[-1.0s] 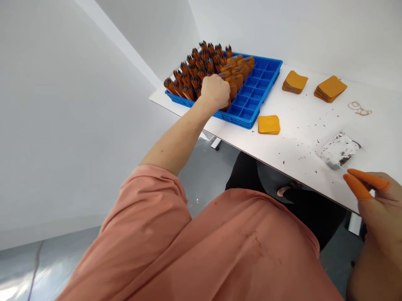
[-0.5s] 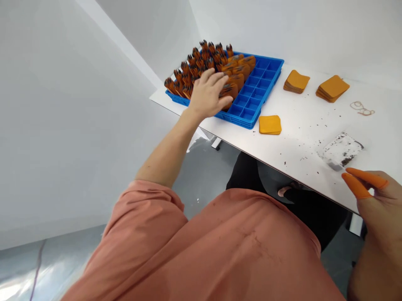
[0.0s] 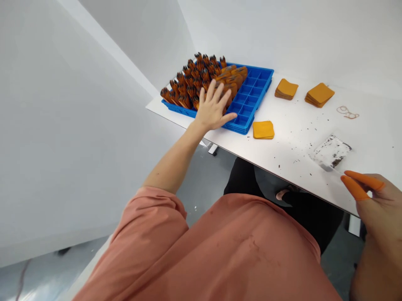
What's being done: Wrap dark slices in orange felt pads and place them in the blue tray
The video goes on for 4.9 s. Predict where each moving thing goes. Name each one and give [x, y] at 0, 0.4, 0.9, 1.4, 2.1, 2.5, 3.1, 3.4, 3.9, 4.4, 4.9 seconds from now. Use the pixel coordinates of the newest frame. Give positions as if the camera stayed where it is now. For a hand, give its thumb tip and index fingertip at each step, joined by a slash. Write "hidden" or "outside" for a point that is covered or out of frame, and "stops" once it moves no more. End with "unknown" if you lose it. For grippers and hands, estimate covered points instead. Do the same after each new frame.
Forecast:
clear plastic tub with dark bits: [330, 152] [330, 152] [379, 166] outside outside stops
orange rubber thumb cot: [354, 188] [359, 159] outside outside outside [368, 247] [318, 206] [318, 204] hidden hidden hidden
left hand: [239, 113]/[232, 91] [248, 136]/[245, 108] [238, 169]/[253, 141] [258, 169]/[272, 148] [307, 187]/[303, 158] [315, 166]/[304, 139] [303, 185]/[295, 154] [321, 156]/[311, 130] [325, 190]/[325, 160] [319, 198]/[316, 161] [323, 237]/[331, 194]
right hand: [344, 178]/[344, 171] [355, 154]/[364, 152] outside outside outside [359, 228]/[346, 221] [309, 197]/[303, 194] [309, 194]/[303, 191] [308, 190]/[300, 185] [305, 187]/[297, 179] [304, 188]/[303, 183]

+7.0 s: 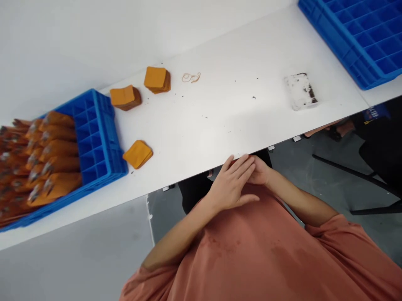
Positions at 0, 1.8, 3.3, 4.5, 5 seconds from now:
left hand: [259, 198]/[255, 160] [212, 195]/[218, 185] [137, 133]/[150, 92] [174, 190]/[189, 146] [173, 113]/[181, 109]
right hand: [236, 157]/[231, 159] [317, 38]/[311, 53] [131, 102]/[134, 18] unknown

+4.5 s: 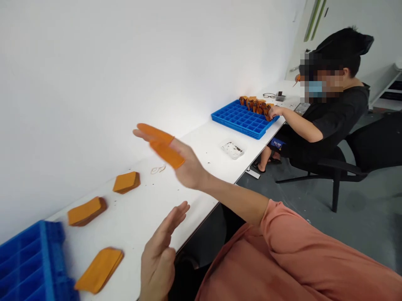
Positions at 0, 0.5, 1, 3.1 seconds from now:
orange rubber thumb cot: hidden [152, 156] [106, 172] [180, 102]
left hand: [169, 240]/[173, 207] [154, 197]/[158, 193] [167, 198]/[169, 200] [175, 203]/[174, 209]

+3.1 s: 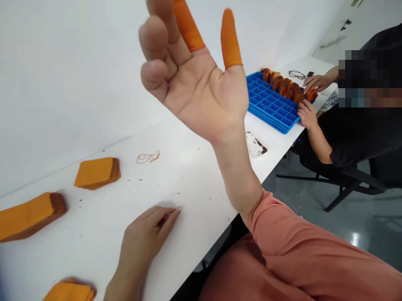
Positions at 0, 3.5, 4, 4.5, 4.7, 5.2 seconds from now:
orange rubber thumb cot: [231, 38] hidden hidden hidden [183, 71] [171, 102]
left hand: [176, 211]/[174, 216] [187, 207]/[184, 215] [186, 207]/[183, 216] [184, 209]/[182, 213] [182, 208]/[181, 214] [177, 207]/[177, 213]

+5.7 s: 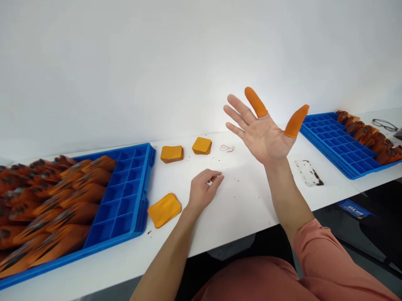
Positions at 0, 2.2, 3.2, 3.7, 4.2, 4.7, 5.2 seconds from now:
orange rubber thumb cot: [296, 121] [241, 149] [238, 138] [232, 151] [237, 155] [234, 155] [237, 147]
left hand: [219, 176]/[221, 179] [232, 134]/[225, 159] [258, 159]/[242, 133] [249, 164]/[247, 151] [246, 163]/[247, 154] [256, 162]/[256, 161] [249, 161]/[252, 138]
right hand: [290, 118]/[236, 87] [230, 140]/[229, 106] [231, 129]/[234, 99] [228, 142]/[222, 103] [219, 153]/[252, 69] [228, 162]/[254, 73] [234, 148]/[269, 69]

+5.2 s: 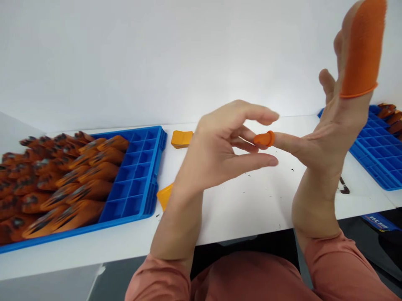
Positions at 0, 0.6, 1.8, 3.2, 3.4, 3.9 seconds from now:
orange rubber thumb cot: [264, 140] [242, 125] [243, 116] [238, 159] [237, 160] [232, 160]
left hand: [275, 160]/[290, 129] [258, 131]/[260, 123] [255, 119]/[261, 112] [240, 164]/[237, 166] [238, 164]/[236, 167] [232, 162]/[231, 165]
right hand: [257, 141]/[343, 12] [282, 114]/[346, 34] [359, 74]/[293, 71] [227, 170]/[228, 155] [228, 172]/[230, 159] [230, 166]/[230, 156]

